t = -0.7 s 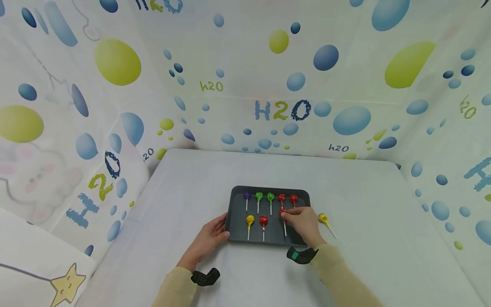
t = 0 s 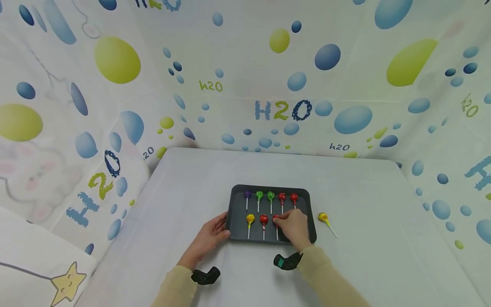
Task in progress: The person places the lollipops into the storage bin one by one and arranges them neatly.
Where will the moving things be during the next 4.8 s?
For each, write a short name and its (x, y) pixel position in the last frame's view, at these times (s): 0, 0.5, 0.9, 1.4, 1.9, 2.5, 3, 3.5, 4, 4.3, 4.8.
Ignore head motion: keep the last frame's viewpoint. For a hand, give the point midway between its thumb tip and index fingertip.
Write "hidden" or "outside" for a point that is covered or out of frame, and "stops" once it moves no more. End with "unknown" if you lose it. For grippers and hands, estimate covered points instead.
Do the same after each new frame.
right hand: (270, 220) (270, 219) (270, 220) (270, 220) (270, 219) (270, 219) (275, 215) (296, 201) (322, 200) (321, 209) (318, 216)

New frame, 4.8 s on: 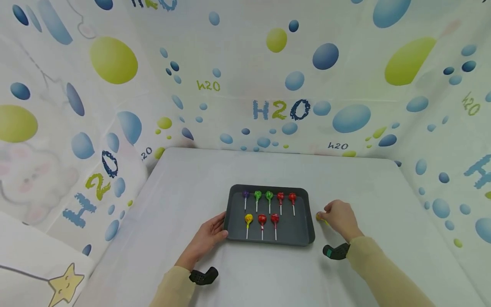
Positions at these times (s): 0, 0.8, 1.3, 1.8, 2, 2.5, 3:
yellow lollipop: (321, 218) (321, 218) (320, 207) (308, 204) (302, 206) (290, 220) (288, 222)
right hand: (316, 215) (314, 217) (313, 206) (301, 201) (297, 204) (284, 217) (282, 220)

